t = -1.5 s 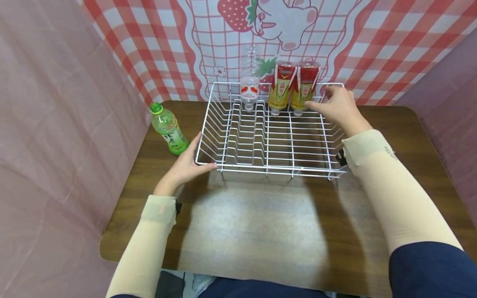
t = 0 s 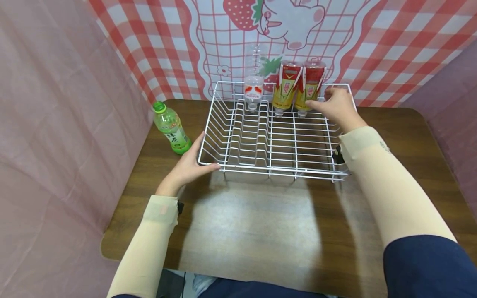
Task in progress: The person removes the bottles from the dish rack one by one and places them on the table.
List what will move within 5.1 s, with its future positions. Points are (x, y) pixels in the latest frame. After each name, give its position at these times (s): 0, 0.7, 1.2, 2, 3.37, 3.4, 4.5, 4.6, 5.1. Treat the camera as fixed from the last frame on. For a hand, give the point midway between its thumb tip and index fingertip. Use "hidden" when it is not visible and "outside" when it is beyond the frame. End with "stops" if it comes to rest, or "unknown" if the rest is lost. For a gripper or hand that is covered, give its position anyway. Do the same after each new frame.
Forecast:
red and gold labeled plastic bottle: (309, 86) (309, 86) (309, 86) (309, 87) (312, 86) (312, 86) (316, 82) stops
right hand: (320, 96) (318, 96) (317, 97) (308, 98) (309, 96) (309, 96) (313, 91) stops

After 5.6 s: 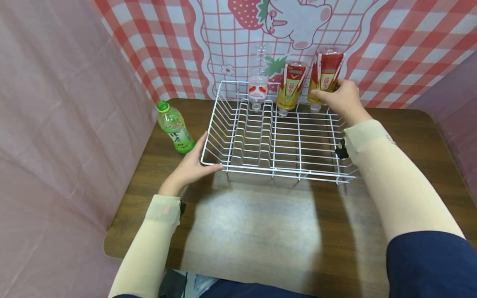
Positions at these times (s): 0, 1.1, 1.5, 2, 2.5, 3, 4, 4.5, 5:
right hand: (322, 89) (326, 85) (326, 84) (327, 85) (326, 85) (327, 86) (324, 92) (323, 97) (322, 100)

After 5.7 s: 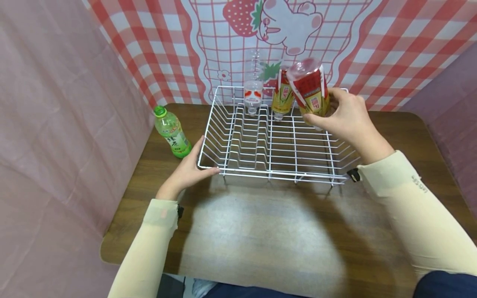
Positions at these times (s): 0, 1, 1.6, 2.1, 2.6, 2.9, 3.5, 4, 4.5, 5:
red and gold labeled plastic bottle: (310, 92) (307, 96) (304, 99) (303, 101) (301, 104) (300, 105) (299, 108) (299, 109) (299, 111) (297, 114)
right hand: (314, 106) (313, 111) (311, 113) (311, 115) (311, 118) (311, 119) (309, 122) stops

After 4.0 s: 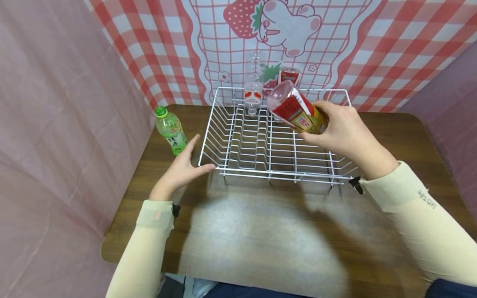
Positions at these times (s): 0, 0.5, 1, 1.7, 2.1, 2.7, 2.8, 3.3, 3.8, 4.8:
red and gold labeled plastic bottle: (298, 110) (298, 112) (297, 114) (294, 117) (292, 119) (289, 123) (289, 124) (287, 128) (285, 131) (282, 135)
right hand: (309, 123) (309, 124) (307, 126) (306, 130) (305, 131) (303, 133) (303, 134) (300, 137) (299, 139) (298, 142)

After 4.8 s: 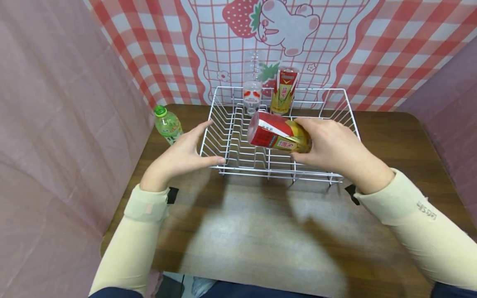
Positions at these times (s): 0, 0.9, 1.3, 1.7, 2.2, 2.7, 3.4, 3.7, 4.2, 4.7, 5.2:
red and gold labeled plastic bottle: (281, 134) (277, 140) (276, 141) (276, 143) (275, 143) (273, 145) (273, 147) (271, 147) (270, 150) stops
left hand: (223, 139) (229, 138) (231, 139) (234, 140) (236, 139) (240, 138) (253, 139) (256, 141) (260, 145) (265, 150) (268, 157)
right hand: (297, 141) (294, 146) (293, 148) (292, 149) (292, 149) (290, 149) (291, 152) (290, 153) (288, 154) stops

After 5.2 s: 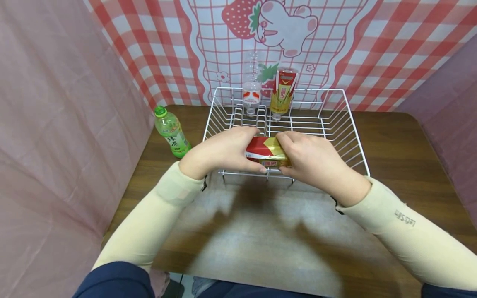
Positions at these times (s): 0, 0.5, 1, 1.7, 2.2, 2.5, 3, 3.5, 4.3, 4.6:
red and gold labeled plastic bottle: (266, 151) (265, 152) (264, 152) (262, 151) (259, 149) (256, 148) (252, 147) (246, 145) (239, 143) (235, 142)
left hand: (267, 156) (266, 158) (265, 156) (263, 153) (258, 152) (255, 152) (250, 152) (245, 149) (235, 149) (232, 148)
right hand: (284, 155) (284, 156) (283, 155) (280, 151) (281, 149) (283, 146) (285, 142) (288, 140) (294, 136) (295, 135)

